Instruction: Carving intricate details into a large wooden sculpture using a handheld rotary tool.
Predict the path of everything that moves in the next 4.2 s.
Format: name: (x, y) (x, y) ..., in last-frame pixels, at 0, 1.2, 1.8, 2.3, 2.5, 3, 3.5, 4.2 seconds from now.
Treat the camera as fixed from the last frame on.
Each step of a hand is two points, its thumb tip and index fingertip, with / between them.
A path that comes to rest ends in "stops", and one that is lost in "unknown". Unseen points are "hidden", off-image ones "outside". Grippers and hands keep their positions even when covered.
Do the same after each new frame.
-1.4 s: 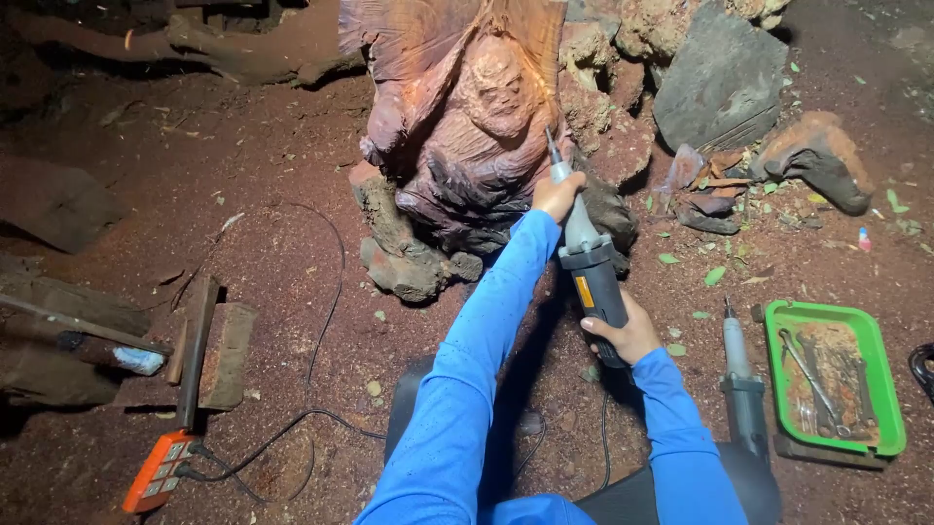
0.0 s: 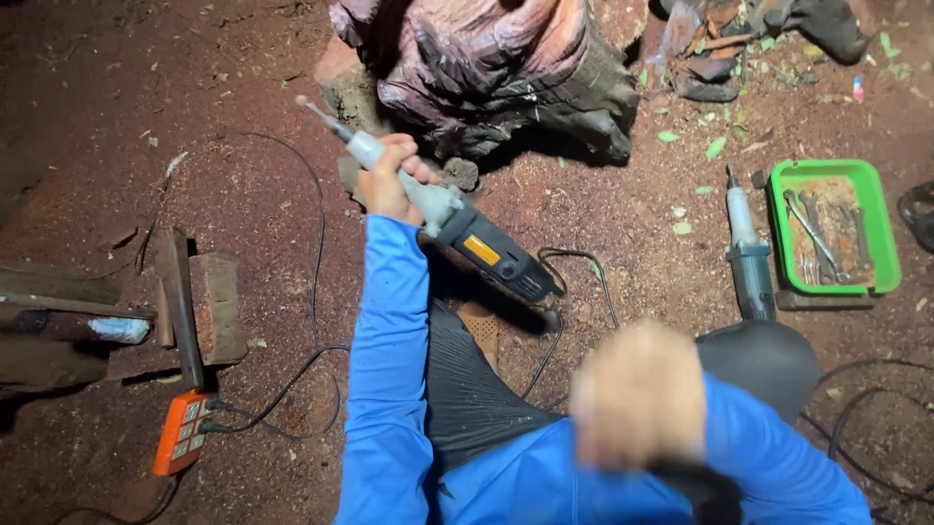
gray and black corded rotary grinder: (455, 225) (604, 149) (606, 166) (580, 159) (578, 158) (570, 157) (574, 158) (594, 180)
left hand: (415, 146)/(409, 141) (552, 74)/(542, 86) (556, 82)/(535, 103) (529, 89)/(505, 85) (529, 88)/(509, 84) (524, 82)/(498, 102) (523, 95)/(504, 90) (576, 96)/(561, 92)
right hand: (604, 386)/(611, 306) (652, 222)/(652, 156) (653, 233)/(648, 168) (621, 216)/(622, 160) (622, 216)/(622, 159) (616, 215)/(614, 157) (623, 212)/(620, 156) (616, 258)/(621, 182)

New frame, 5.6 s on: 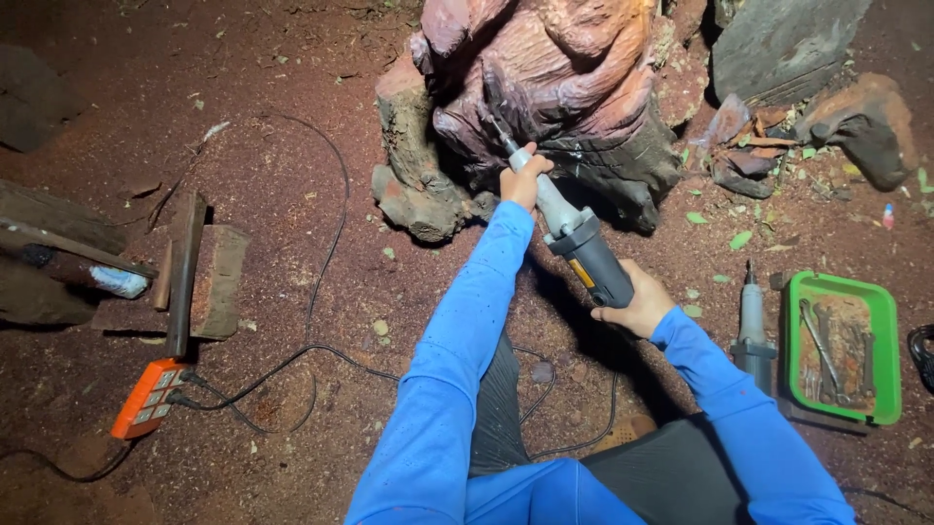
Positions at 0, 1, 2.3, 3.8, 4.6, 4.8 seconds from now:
left hand: (552, 163)/(535, 146) (548, 153)/(532, 142) (558, 164)/(538, 145) (559, 165)/(539, 145) (564, 164)/(547, 161) (564, 163)/(546, 162)

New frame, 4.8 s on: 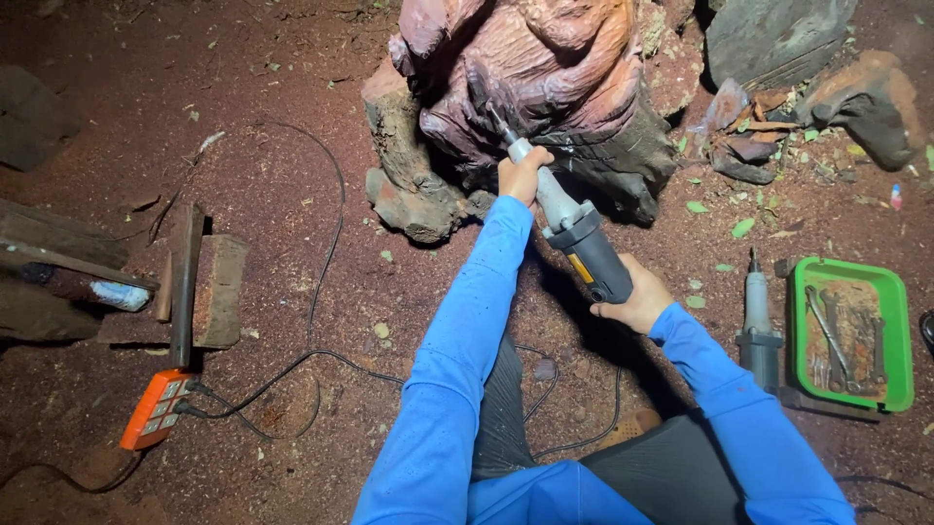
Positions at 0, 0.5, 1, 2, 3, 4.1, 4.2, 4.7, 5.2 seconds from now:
gray and black corded rotary grinder: (574, 230) (571, 229) (572, 232) (576, 234) (574, 230) (601, 216) stops
left hand: (552, 158)/(535, 158) (551, 155)/(532, 156) (551, 159)/(529, 147) (551, 166)/(530, 143) (549, 162)/(531, 142) (563, 160)/(559, 132) stops
right hand: (589, 308)/(605, 264) (583, 306)/(600, 264) (593, 310)/(607, 264) (594, 311)/(607, 264) (598, 307)/(609, 261) (636, 285)/(638, 234) stops

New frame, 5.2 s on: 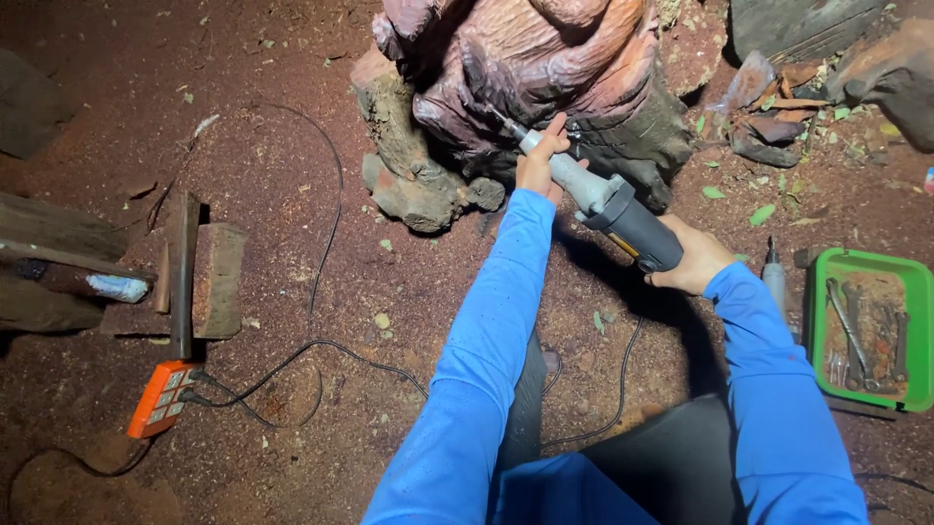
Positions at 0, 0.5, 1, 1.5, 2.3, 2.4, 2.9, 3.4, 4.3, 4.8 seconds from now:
right hand: (646, 279)/(648, 224) (643, 277)/(646, 223) (641, 278)/(646, 224) (643, 278)/(645, 223) (639, 280)/(645, 226) (635, 281)/(641, 226) (639, 279)/(644, 227) (629, 280)/(639, 226) (618, 280)/(629, 229) (612, 281)/(623, 230)

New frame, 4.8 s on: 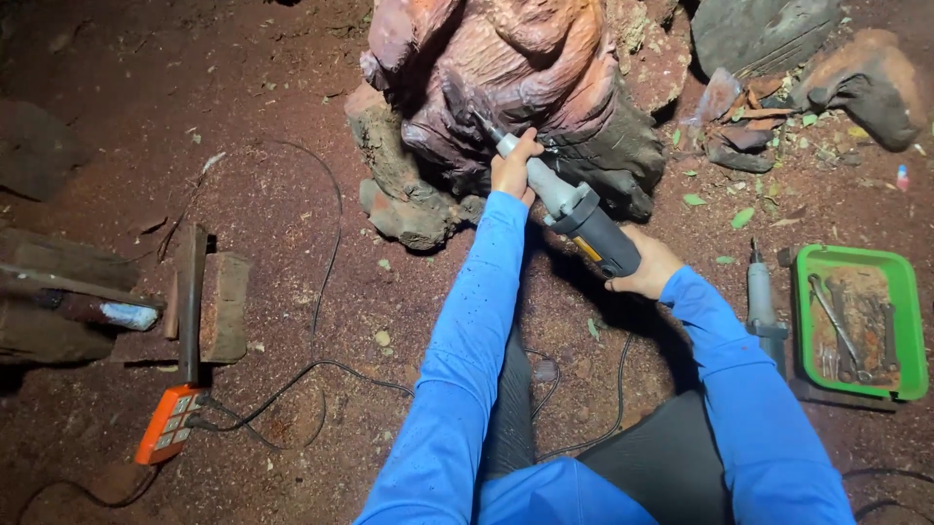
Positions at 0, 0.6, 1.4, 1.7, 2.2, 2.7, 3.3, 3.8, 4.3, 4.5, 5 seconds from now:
right hand: (602, 285)/(609, 236) (614, 288)/(618, 237) (612, 284)/(617, 232) (614, 286)/(619, 235) (608, 292)/(617, 244) (607, 291)/(615, 244) (618, 288)/(624, 237) stops

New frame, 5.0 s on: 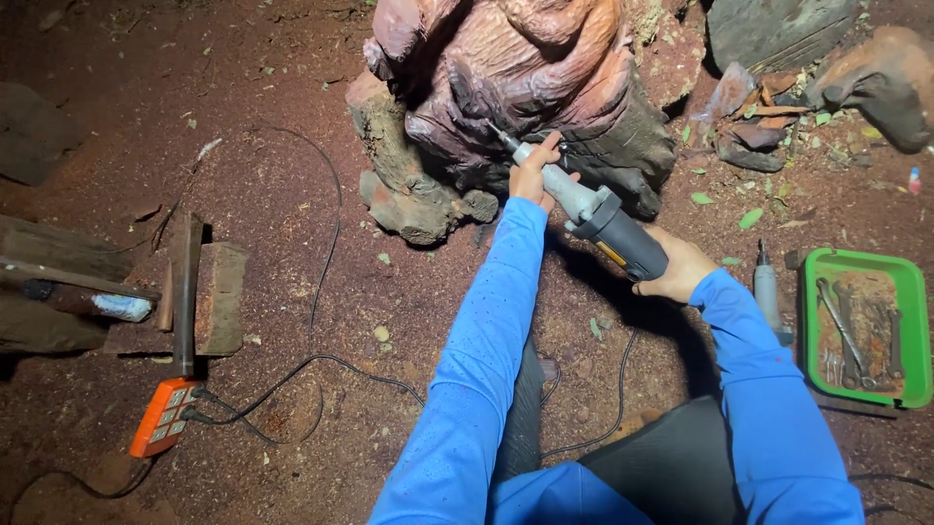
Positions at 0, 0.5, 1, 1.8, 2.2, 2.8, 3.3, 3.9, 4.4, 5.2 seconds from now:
gray and black corded rotary grinder: (597, 216) (597, 210) (599, 209) (600, 210) (599, 209) (597, 215) (595, 219) (590, 226) (602, 258) (568, 266)
left hand: (560, 156)/(556, 137) (564, 145)/(555, 122) (563, 149)/(552, 129) (565, 151)/(556, 127) (563, 147)/(554, 127) (562, 156)/(554, 128) (561, 160)/(554, 131) (562, 161)/(556, 135) (580, 189)/(566, 190) (569, 189)/(558, 190)
right hand: (628, 290)/(634, 237) (625, 284)/(632, 237) (630, 282)/(637, 233) (631, 283)/(637, 231) (627, 283)/(636, 231) (630, 290)/(639, 240) (627, 296)/(636, 248) (618, 304)/(631, 257) (620, 339)/(632, 293) (560, 325)/(572, 313)

